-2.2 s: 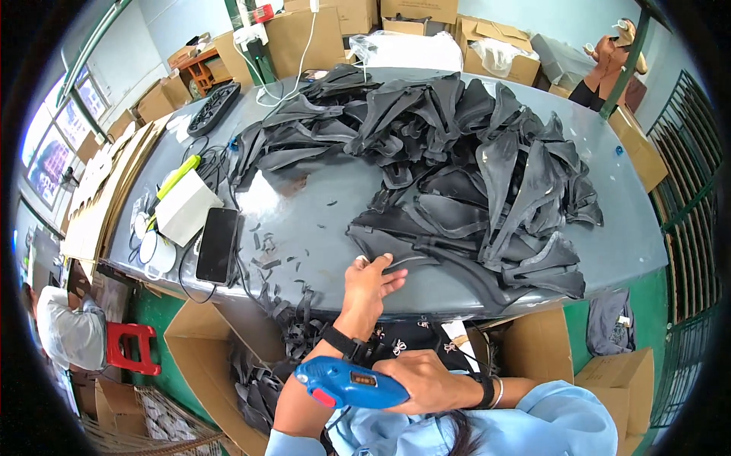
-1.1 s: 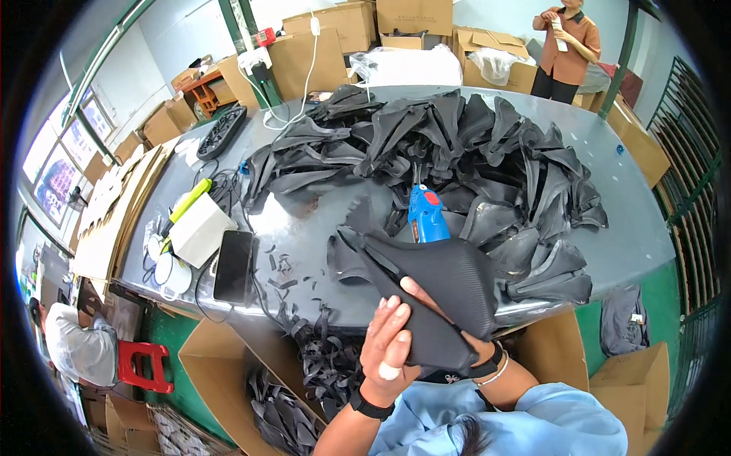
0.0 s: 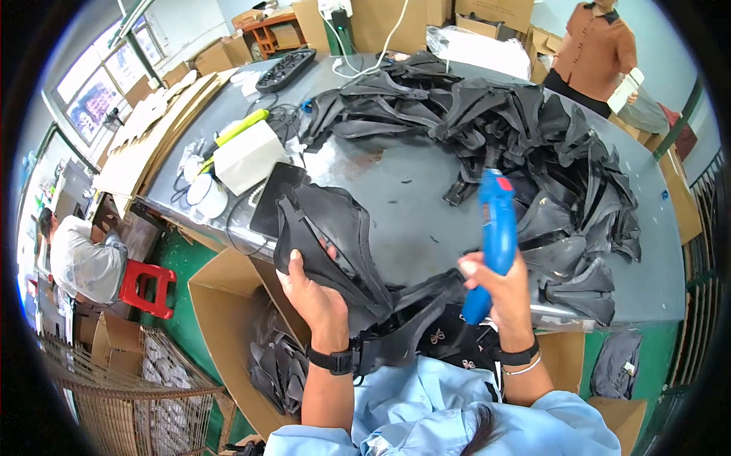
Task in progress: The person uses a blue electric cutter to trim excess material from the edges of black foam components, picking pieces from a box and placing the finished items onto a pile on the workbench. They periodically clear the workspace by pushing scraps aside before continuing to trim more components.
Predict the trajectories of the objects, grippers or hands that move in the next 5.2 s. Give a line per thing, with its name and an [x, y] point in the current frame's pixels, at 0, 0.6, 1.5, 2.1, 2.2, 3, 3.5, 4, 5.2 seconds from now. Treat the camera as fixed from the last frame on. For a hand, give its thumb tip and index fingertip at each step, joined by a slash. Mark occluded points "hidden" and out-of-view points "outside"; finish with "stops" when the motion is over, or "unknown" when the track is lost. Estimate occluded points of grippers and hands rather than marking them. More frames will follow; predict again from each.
blue electric cutter: [497, 237] [472, 248] [506, 225] [462, 232] [455, 239] [478, 230] [361, 348] [366, 349] [381, 307]
black forked foam piece: [329, 245] [313, 226] [350, 266] [386, 301] [386, 307] [340, 301] [282, 315] [307, 303] [270, 358]
black forked foam piece: [409, 319] [398, 302] [424, 225] [401, 230] stops
left hand: [292, 253]/[286, 242] [274, 230]/[275, 218] [302, 273]/[280, 251] [349, 288]/[332, 276] [342, 281]/[331, 271] [305, 304]/[309, 291] [265, 330]/[260, 304] [303, 334]/[301, 300] [270, 348]/[287, 302]
right hand: [468, 265]/[482, 244] [448, 278]/[465, 250] [469, 267]/[495, 238] [439, 288]/[461, 254] [439, 295]/[457, 260] [437, 297]/[455, 258] [389, 377]/[383, 343] [395, 382]/[390, 344] [383, 360]/[402, 310]

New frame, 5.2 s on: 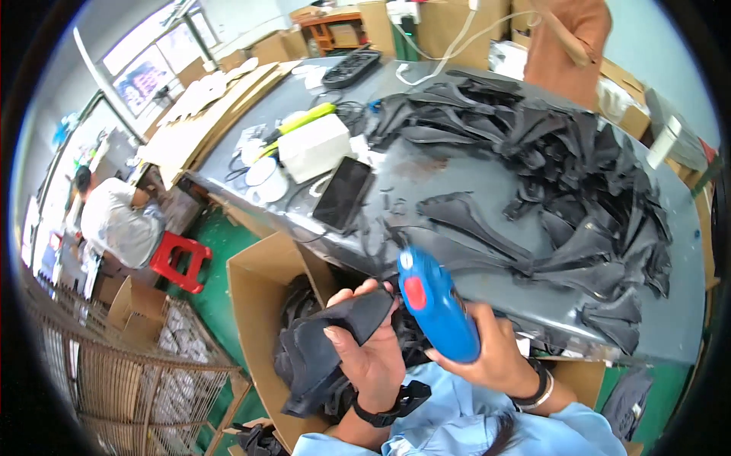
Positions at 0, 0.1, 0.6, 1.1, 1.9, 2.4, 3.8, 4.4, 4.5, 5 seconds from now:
blue electric cutter: [437, 304] [426, 332] [418, 340] [421, 337] [418, 342] [423, 341] [411, 351] [430, 347] [428, 344] [456, 331]
black forked foam piece: [326, 342] [307, 351] [311, 353] [285, 337] [293, 353] [271, 320] [340, 329] [328, 361] [327, 358] [312, 366]
left hand: [329, 332]/[352, 288] [306, 340]/[318, 288] [312, 345]/[316, 293] [337, 307]/[337, 282] [344, 312]/[332, 292] [364, 312]/[358, 290] [346, 316]/[376, 273] [345, 322]/[339, 297] [349, 321]/[342, 296] [383, 328]/[387, 303]
right hand: [430, 357]/[458, 310] [432, 373]/[450, 331] [434, 380]/[445, 342] [438, 372]/[448, 336] [435, 381]/[444, 342] [441, 378]/[449, 341] [431, 394]/[431, 347] [447, 386]/[454, 344] [445, 384]/[451, 342] [463, 373]/[477, 335]

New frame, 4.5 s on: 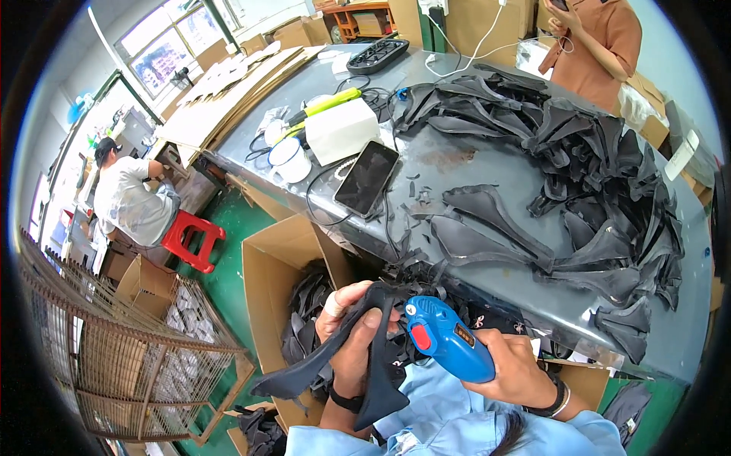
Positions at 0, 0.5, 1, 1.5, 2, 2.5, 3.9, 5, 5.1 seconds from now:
blue electric cutter: [449, 339] [476, 327] [441, 349] [441, 358] [429, 353] [435, 341] [430, 347] [441, 328] [443, 329]
black forked foam piece: [348, 348] [327, 357] [290, 340] [292, 340] [314, 329] [340, 325] [378, 327] [336, 308] [342, 305]
left hand: [374, 311]/[367, 284] [406, 319]/[411, 294] [371, 331]/[380, 314] [387, 342]/[398, 322] [397, 327]/[406, 298] [335, 303]/[313, 277] [405, 355]/[418, 315] [346, 332]/[337, 294] [356, 329]/[349, 290]
right hand: [461, 380]/[472, 338] [479, 370]/[496, 332] [466, 381]/[469, 348] [468, 388]/[471, 355] [454, 387]/[458, 352] [455, 378]/[460, 343] [452, 386]/[459, 343] [444, 363]/[462, 328] unknown

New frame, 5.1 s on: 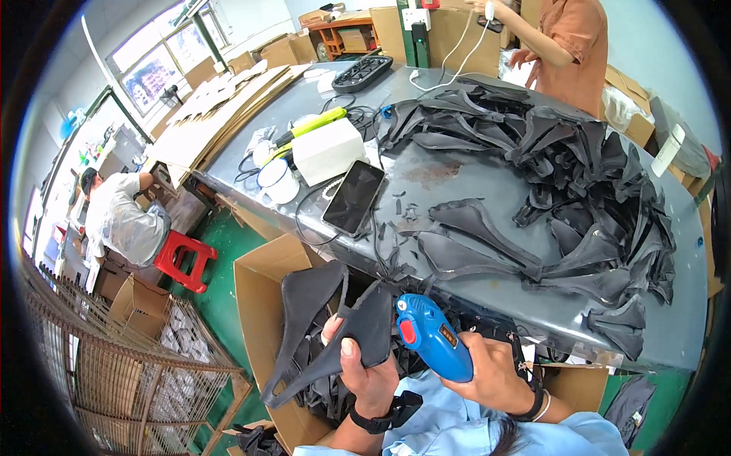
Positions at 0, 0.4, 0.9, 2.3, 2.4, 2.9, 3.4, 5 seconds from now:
blue electric cutter: [427, 341] [436, 344] [427, 354] [433, 360] [433, 360] [448, 355] [478, 316] [512, 263]
black forked foam piece: [327, 324] [312, 321] [302, 316] [331, 328] [331, 328] hidden hidden hidden
black forked foam piece: [471, 242] [471, 242] [471, 242] [471, 242] [471, 242] [464, 238] [397, 282] [443, 329]
left hand: [342, 345]/[333, 310] [321, 337]/[333, 311] [356, 342]/[362, 318] [437, 280]/[431, 282] [440, 268]/[434, 279] [449, 255]/[452, 264] [363, 292]/[389, 282] [429, 376]/[436, 368]

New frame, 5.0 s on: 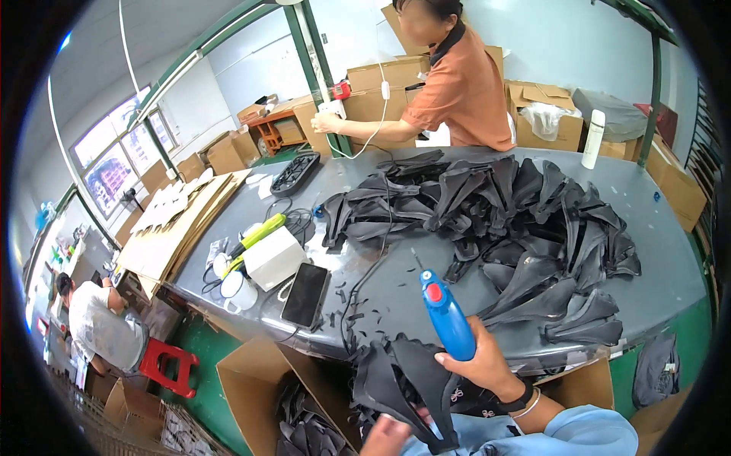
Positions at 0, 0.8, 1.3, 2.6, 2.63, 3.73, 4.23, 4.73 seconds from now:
blue electric cutter: [448, 316] [420, 351] [394, 402] [399, 350] [397, 344] [409, 325] [382, 396] [379, 408]
black forked foam piece: [404, 385] [367, 391] [320, 368] [379, 407] [380, 409] [337, 414] [281, 420] [282, 427]
left hand: [408, 427]/[415, 419] [310, 405]/[352, 379] [305, 426]/[321, 371] [346, 418]/[360, 402] [348, 415]/[364, 404] [341, 409]/[362, 381] [280, 420]/[286, 382] [281, 422]/[290, 383]
right hand: [434, 359]/[451, 330] [420, 392]/[435, 360] [405, 434]/[413, 400] [396, 406]/[412, 363] [394, 398]/[411, 356] [391, 379]/[413, 345] [394, 434]/[402, 393] [392, 448]/[394, 410]

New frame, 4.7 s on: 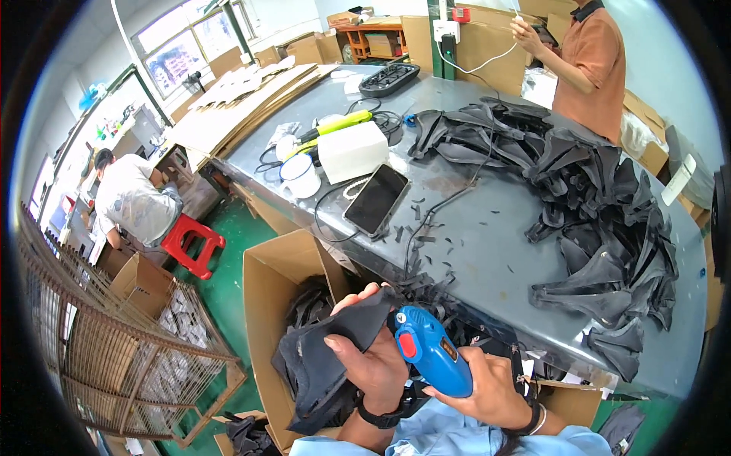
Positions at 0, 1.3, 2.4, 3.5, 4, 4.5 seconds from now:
blue electric cutter: [433, 351] [436, 349] [437, 352] [427, 370] [429, 357] [436, 354]
black forked foam piece: [327, 351] [318, 342] [311, 336] [354, 341] [365, 323] [337, 363]
left hand: [322, 341]/[348, 294] [362, 310]/[362, 294] [379, 317]/[370, 298] [427, 342]/[428, 324] [407, 349]/[419, 314] [350, 311]/[342, 293]
right hand: [427, 402]/[448, 359] [438, 393]/[452, 360] [436, 396]/[447, 363] [427, 413]/[444, 372] [435, 398]/[445, 354] [438, 390]/[458, 355]

